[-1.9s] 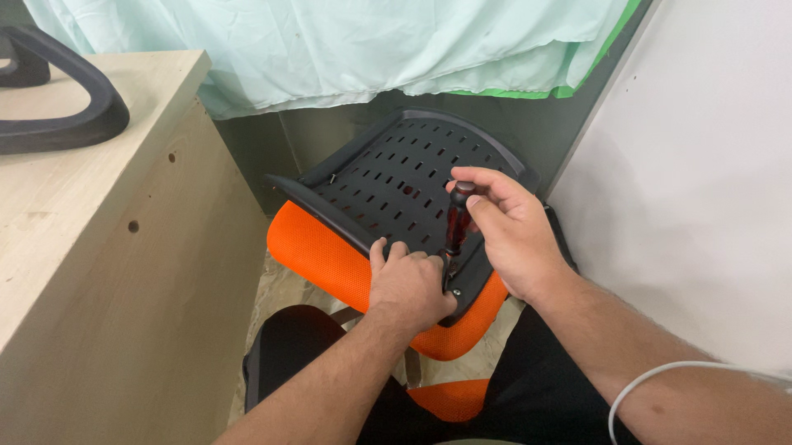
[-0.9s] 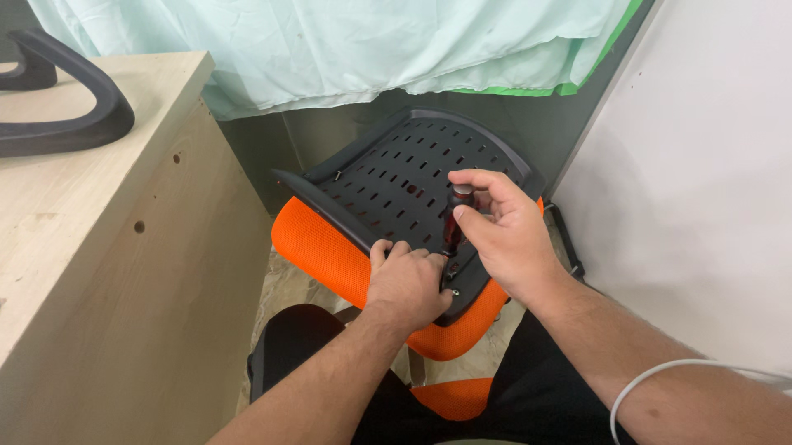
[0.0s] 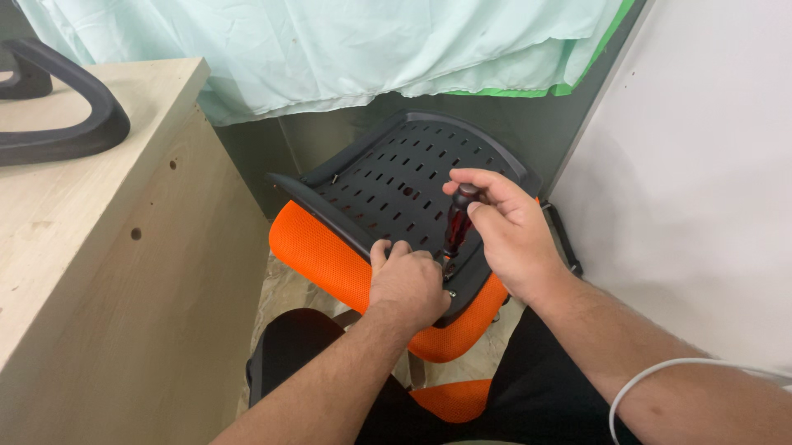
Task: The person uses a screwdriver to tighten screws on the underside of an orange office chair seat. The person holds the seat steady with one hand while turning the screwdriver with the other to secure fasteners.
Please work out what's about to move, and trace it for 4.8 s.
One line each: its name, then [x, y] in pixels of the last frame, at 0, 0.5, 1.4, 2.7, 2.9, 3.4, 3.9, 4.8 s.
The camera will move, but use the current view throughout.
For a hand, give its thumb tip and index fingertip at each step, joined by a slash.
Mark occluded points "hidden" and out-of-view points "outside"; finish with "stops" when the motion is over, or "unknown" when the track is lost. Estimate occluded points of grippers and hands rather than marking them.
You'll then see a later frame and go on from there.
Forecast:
left hand: [440, 295]/[431, 286] [430, 305]/[425, 289] [439, 295]/[431, 283] [462, 251]/[461, 238] [462, 252]/[451, 246] [458, 249]/[448, 233] [455, 236]/[461, 220] [449, 283]/[435, 244]
right hand: [471, 209]/[452, 178] [458, 211]/[446, 180] [468, 203]/[449, 170] [473, 196]/[447, 174] [461, 195]/[447, 175] [458, 198]/[444, 175] [469, 194]/[457, 172] [472, 196]/[447, 177]

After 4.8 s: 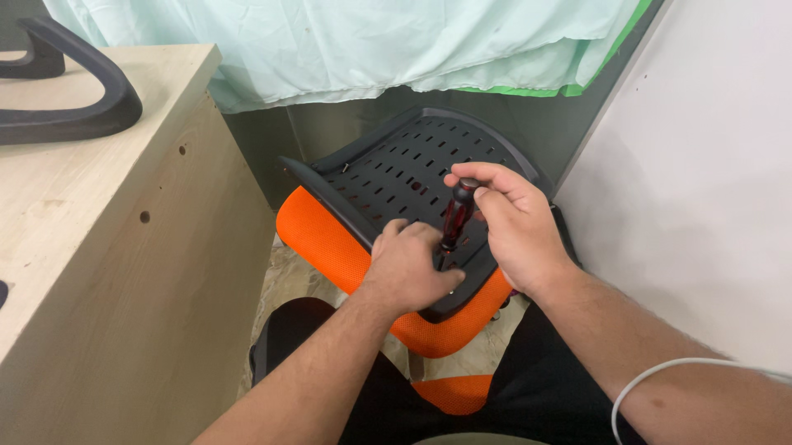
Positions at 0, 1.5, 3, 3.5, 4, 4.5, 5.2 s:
left hand: [454, 279]/[441, 240] [440, 295]/[430, 279] [439, 291]/[435, 283] [437, 295]/[439, 284] [445, 293]/[431, 285] [437, 290]/[432, 297] [446, 296]/[427, 290]
right hand: [480, 192]/[457, 173] [465, 199]/[446, 168] [475, 189]/[458, 165] [463, 195]/[452, 171] [479, 191]/[455, 167] [462, 193]/[455, 175] [482, 188]/[460, 171]

